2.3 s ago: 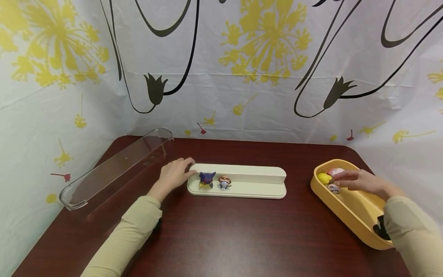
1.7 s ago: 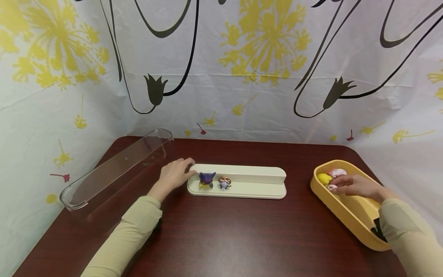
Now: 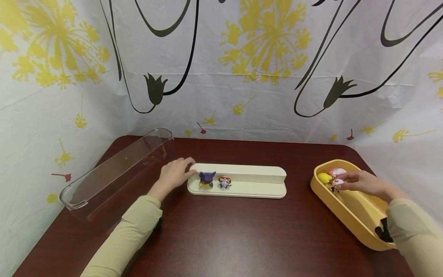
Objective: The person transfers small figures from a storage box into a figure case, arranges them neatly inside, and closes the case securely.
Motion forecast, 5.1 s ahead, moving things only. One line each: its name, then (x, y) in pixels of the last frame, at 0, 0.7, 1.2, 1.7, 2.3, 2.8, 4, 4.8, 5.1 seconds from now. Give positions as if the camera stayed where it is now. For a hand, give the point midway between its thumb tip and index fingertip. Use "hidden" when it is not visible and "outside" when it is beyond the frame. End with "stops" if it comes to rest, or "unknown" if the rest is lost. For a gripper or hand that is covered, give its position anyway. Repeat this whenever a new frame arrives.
small white and blue figure: (337, 185) (339, 177) (335, 174) (318, 175) (296, 180) (279, 185) (253, 188) (243, 185) (242, 185)
right hand: (341, 183) (345, 175) (339, 172) (321, 173) (300, 179) (282, 185) (256, 188) (244, 184) (244, 184)

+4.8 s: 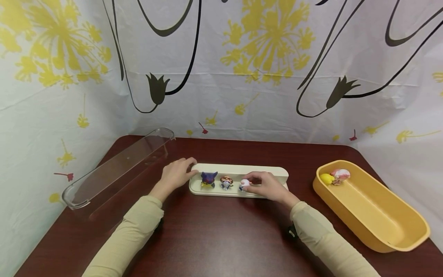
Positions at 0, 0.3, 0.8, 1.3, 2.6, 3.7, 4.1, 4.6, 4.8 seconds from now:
right hand: (246, 184) (246, 184) (244, 184) (243, 182) (253, 178) (281, 174) (294, 172) (313, 164) (322, 162)

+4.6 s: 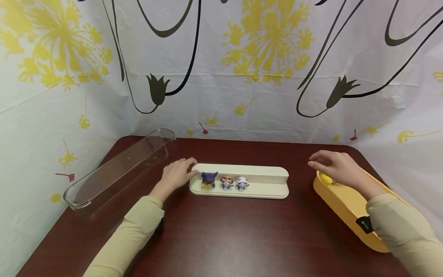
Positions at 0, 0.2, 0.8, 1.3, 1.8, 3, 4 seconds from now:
right hand: (313, 164) (322, 161) (343, 157) (352, 163) (344, 170) (336, 175) (329, 179)

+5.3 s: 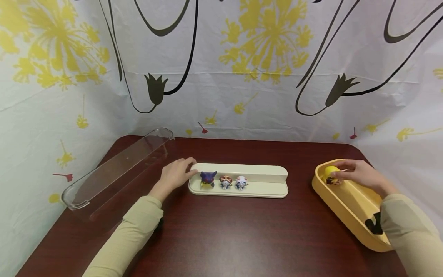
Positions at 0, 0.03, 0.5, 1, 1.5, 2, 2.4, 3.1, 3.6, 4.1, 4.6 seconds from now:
yellow figure: (332, 174) (332, 173) (332, 166) (320, 161) (301, 160) (279, 167) (268, 172) (260, 179) (257, 183) stops
right hand: (337, 171) (337, 170) (336, 163) (324, 158) (306, 158) (282, 164) (272, 169) (262, 177) (260, 180) stops

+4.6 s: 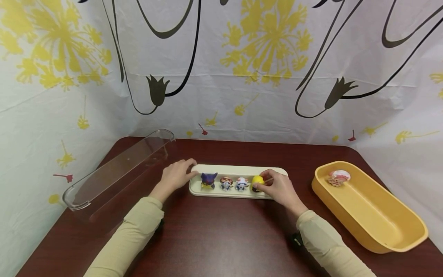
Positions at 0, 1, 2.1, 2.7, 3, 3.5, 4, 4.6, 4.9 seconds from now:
right hand: (261, 182) (280, 167) (325, 153) (340, 157) (345, 160) (350, 167) (350, 173) (349, 177) (347, 176)

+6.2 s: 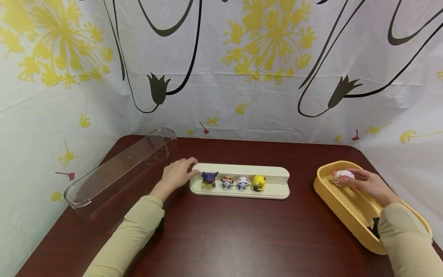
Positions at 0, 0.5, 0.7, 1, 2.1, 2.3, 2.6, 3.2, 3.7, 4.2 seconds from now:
pink and white figure: (343, 178) (350, 171) (351, 170) (351, 167) (323, 161) (315, 163) (303, 166) (287, 176) (282, 181) (279, 184)
right hand: (351, 175) (356, 171) (357, 169) (358, 165) (330, 160) (322, 161) (310, 164) (292, 174) (287, 179) (284, 181)

